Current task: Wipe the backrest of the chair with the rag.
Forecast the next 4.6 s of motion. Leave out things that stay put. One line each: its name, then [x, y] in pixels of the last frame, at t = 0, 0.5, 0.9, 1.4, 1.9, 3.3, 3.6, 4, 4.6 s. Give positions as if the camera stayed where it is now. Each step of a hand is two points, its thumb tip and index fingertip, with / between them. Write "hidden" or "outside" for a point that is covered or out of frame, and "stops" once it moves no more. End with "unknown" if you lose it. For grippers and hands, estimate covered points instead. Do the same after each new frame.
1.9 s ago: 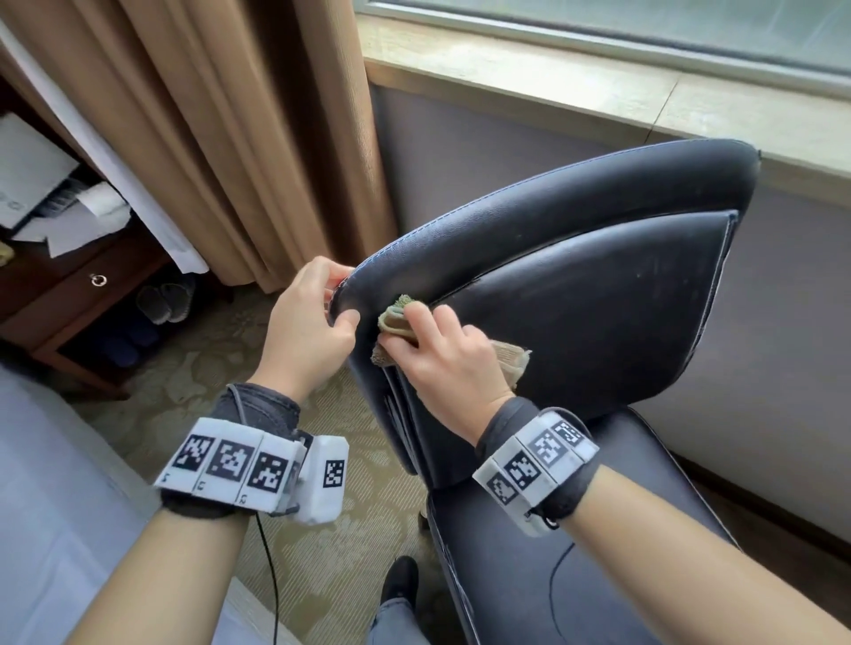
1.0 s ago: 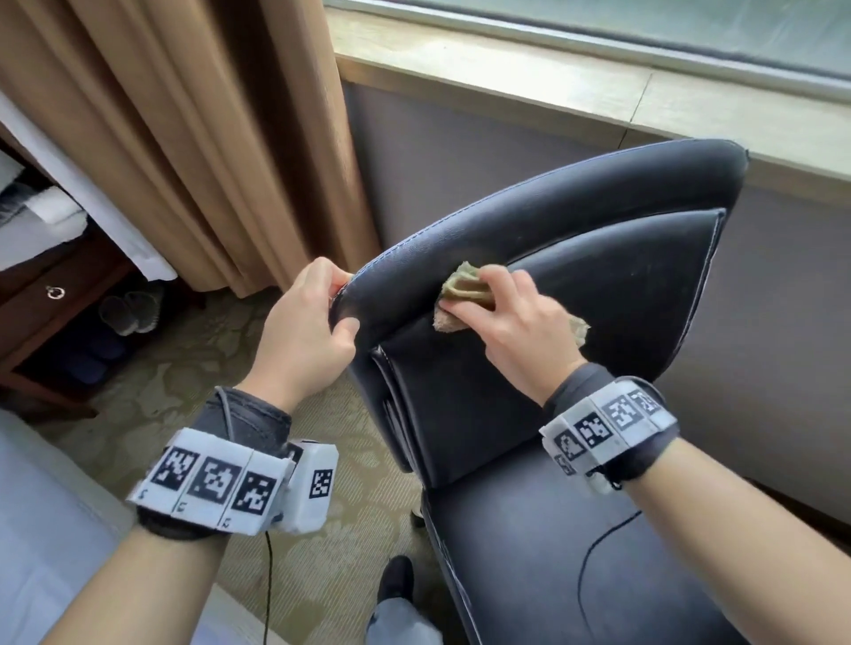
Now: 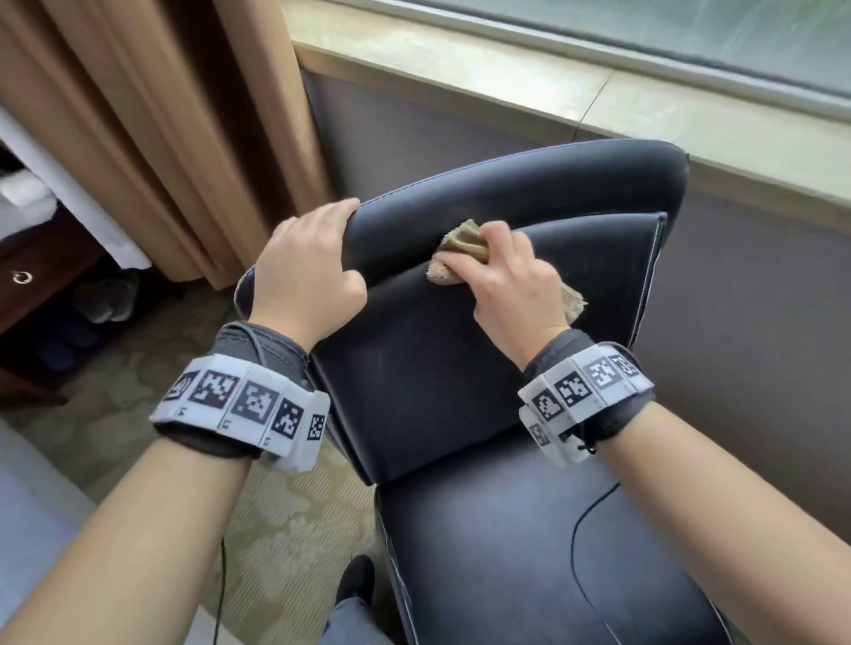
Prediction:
olive-brown rag: [468, 253] [508, 229] [527, 231] [630, 221] [567, 224] [622, 222] [621, 221] [686, 254] [669, 276]
left hand: [344, 273]/[350, 203] [343, 282]/[351, 206] [354, 289]/[345, 215] [366, 272]/[345, 219] [446, 249]/[422, 180] [449, 257]/[423, 187] [452, 254]/[425, 184] [474, 241]/[466, 167] [470, 243]/[466, 166]
right hand: [488, 274]/[447, 264] [516, 268]/[486, 243] [547, 268]/[509, 239] [632, 244]/[612, 212] [581, 269]/[551, 231] [622, 239]/[603, 207] [630, 242]/[603, 208] [686, 255]/[677, 224] [669, 286]/[654, 259]

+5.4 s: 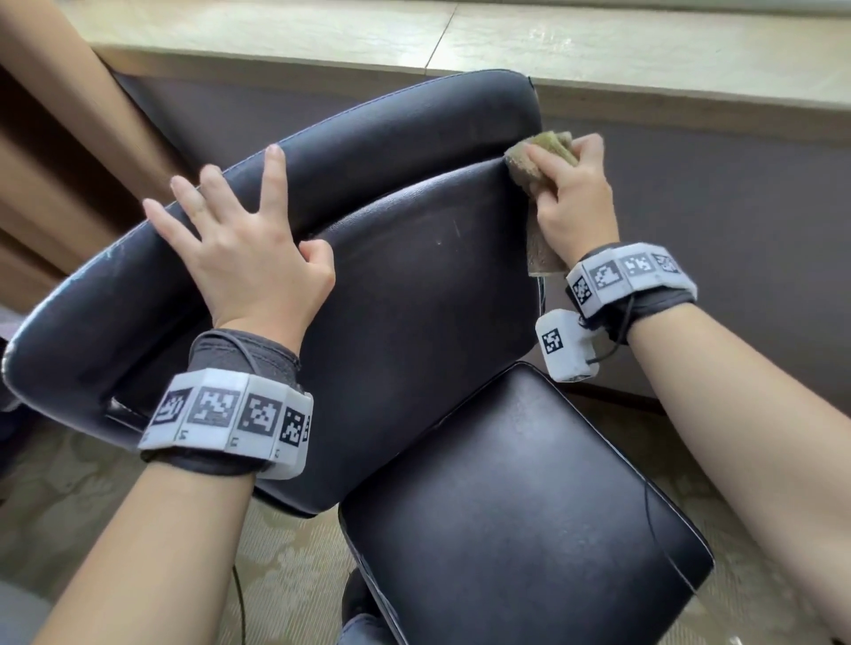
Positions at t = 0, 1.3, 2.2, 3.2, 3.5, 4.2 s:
olive-brown rag: [540, 180] [567, 202] [601, 183] [601, 209] [584, 272] [566, 292]
left hand: [304, 242]/[268, 147] [317, 232]/[288, 137] [351, 210]/[338, 114] [560, 141]/[527, 60] [554, 130]/[505, 57] [532, 141]/[480, 61]
right hand: [543, 182]/[523, 144] [568, 197]/[562, 158] [607, 197]/[593, 151] [604, 229]/[583, 196] [590, 298]/[569, 264] [572, 317]/[551, 287]

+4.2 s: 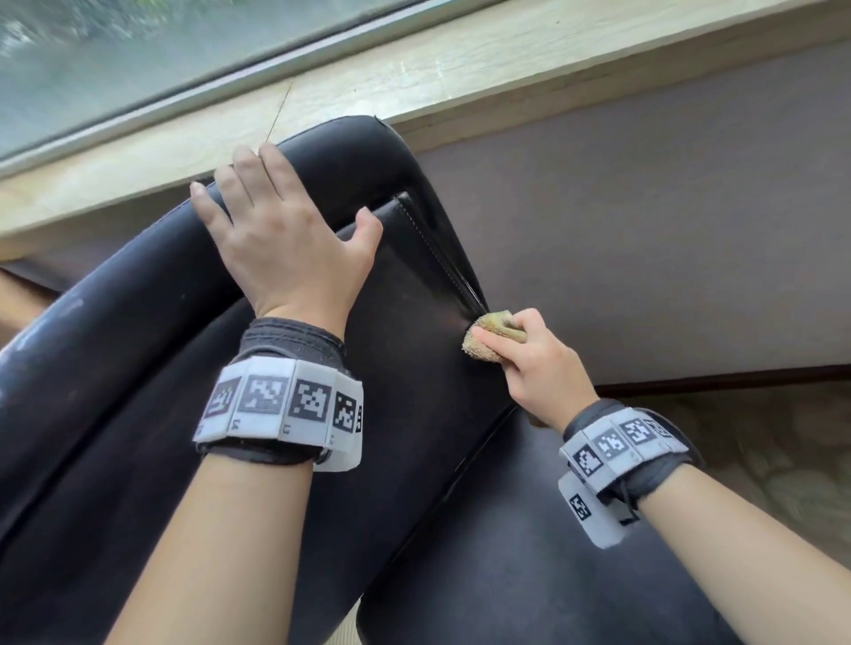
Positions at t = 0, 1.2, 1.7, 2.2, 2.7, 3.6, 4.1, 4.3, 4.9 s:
olive-brown rag: [493, 336] [491, 334] [485, 340] [488, 325] [467, 296] [466, 319] [444, 294] [407, 274] [417, 298]
left hand: [357, 204]/[257, 145] [348, 222]/[259, 147] [352, 219]/[262, 149] [353, 222]/[263, 150] [354, 222]/[260, 150] [350, 232]/[255, 164] [346, 232]/[254, 170] [343, 227]/[249, 170] [345, 229]/[251, 160]
right hand: [510, 362]/[475, 335] [507, 362]/[472, 328] [498, 366]/[466, 328] [506, 343]/[471, 307] [478, 317]/[447, 273] [446, 302]/[453, 279] [427, 271]/[431, 246] [383, 261]/[386, 226] [395, 301]/[402, 266]

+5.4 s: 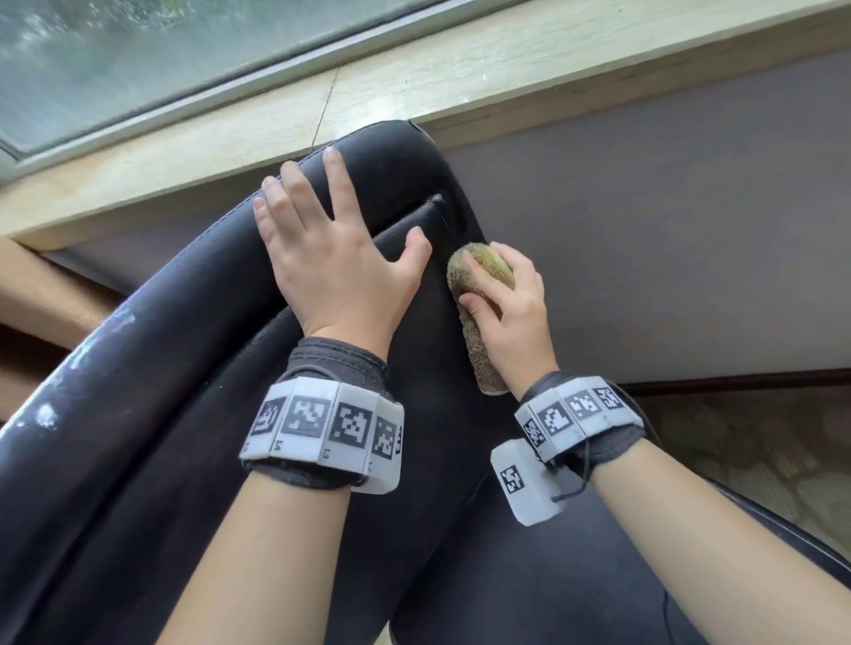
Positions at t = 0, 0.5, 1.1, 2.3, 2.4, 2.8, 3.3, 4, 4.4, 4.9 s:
olive-brown rag: [477, 293] [544, 329] [530, 330] [549, 386] [548, 374] [542, 385] [544, 367] [542, 383] [540, 381] [547, 392]
left hand: [411, 227]/[325, 160] [447, 281]/[395, 207] [459, 344]/[430, 279] [464, 349]/[429, 285] [465, 350]/[431, 283] [467, 356]/[432, 284] [460, 360]/[426, 287] stops
right hand: [466, 294]/[464, 255] [537, 313]/[541, 284] [522, 331]/[519, 298] [540, 384]/[536, 359] [539, 366]/[538, 341] [537, 379]/[525, 362] [541, 375]/[530, 359] [540, 378]/[530, 358] [536, 386]/[524, 364] [544, 399]/[532, 387]

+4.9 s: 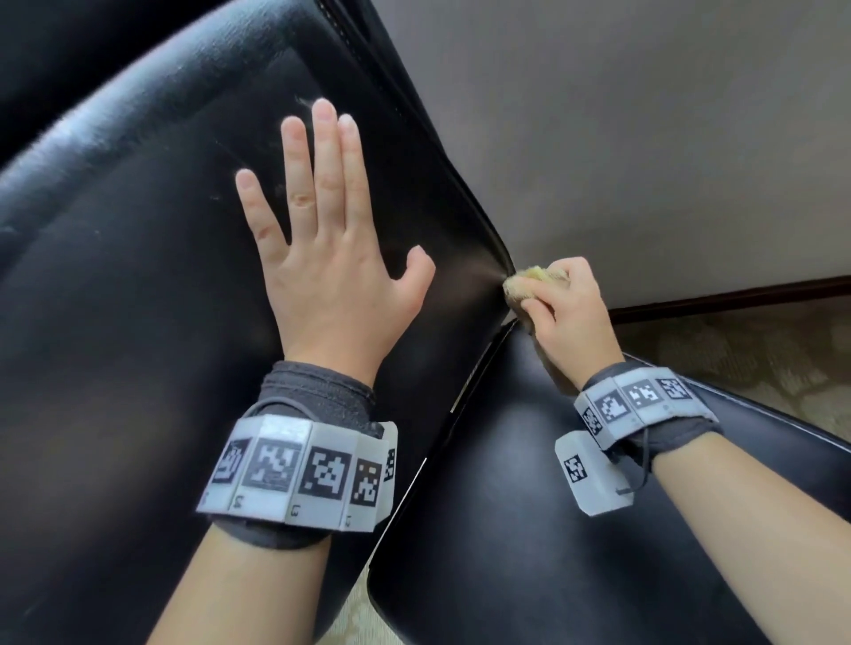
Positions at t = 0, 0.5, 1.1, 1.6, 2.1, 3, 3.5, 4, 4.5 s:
olive-brown rag: [533, 293] [471, 204] [527, 275] [544, 316] [542, 326] [520, 316] [514, 320] [514, 300] [513, 308]
left hand: [410, 241]/[337, 112] [406, 237]/[333, 110] [436, 272]/[384, 178] [446, 272]/[387, 183] [444, 274]/[386, 183] [446, 277]/[381, 188] stops
right hand: [529, 301]/[514, 289] [472, 216]/[450, 181] [523, 267]/[520, 236] [538, 308]/[534, 284] [537, 320]/[529, 302] [517, 314]/[512, 290] [512, 311]/[514, 286] [518, 290]/[520, 265] [518, 299]/[521, 272]

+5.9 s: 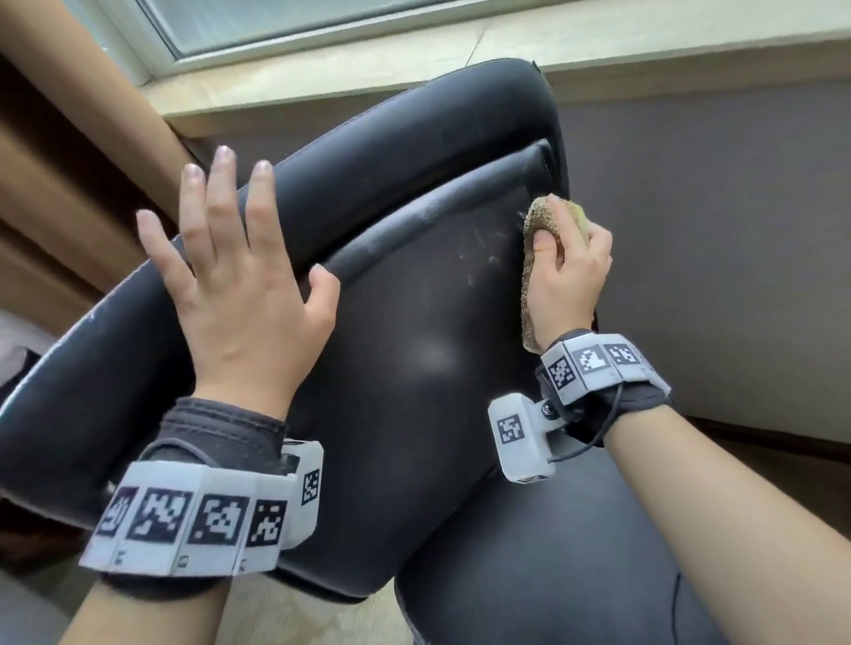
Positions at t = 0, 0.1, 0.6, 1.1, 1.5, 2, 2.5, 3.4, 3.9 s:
olive-brown rag: [545, 253] [525, 250] [466, 261] [523, 201] [424, 234] [326, 289] [304, 311] [414, 148] [529, 122]
left hand: [308, 269]/[249, 173] [300, 265]/[223, 165] [330, 264]/[223, 184] [338, 258]/[216, 164] [272, 259]/[139, 163] [161, 328]/[52, 262] [184, 329]/[61, 268] [174, 327]/[68, 266] [213, 263]/[130, 219]
right hand: [544, 235]/[549, 196] [518, 240]/[519, 202] [451, 273]/[450, 234] [515, 167]/[514, 133] [406, 221]/[396, 196] [312, 303]/[299, 277] [302, 327]/[277, 305] [396, 50]/[401, 18] [538, 37]/[531, 26]

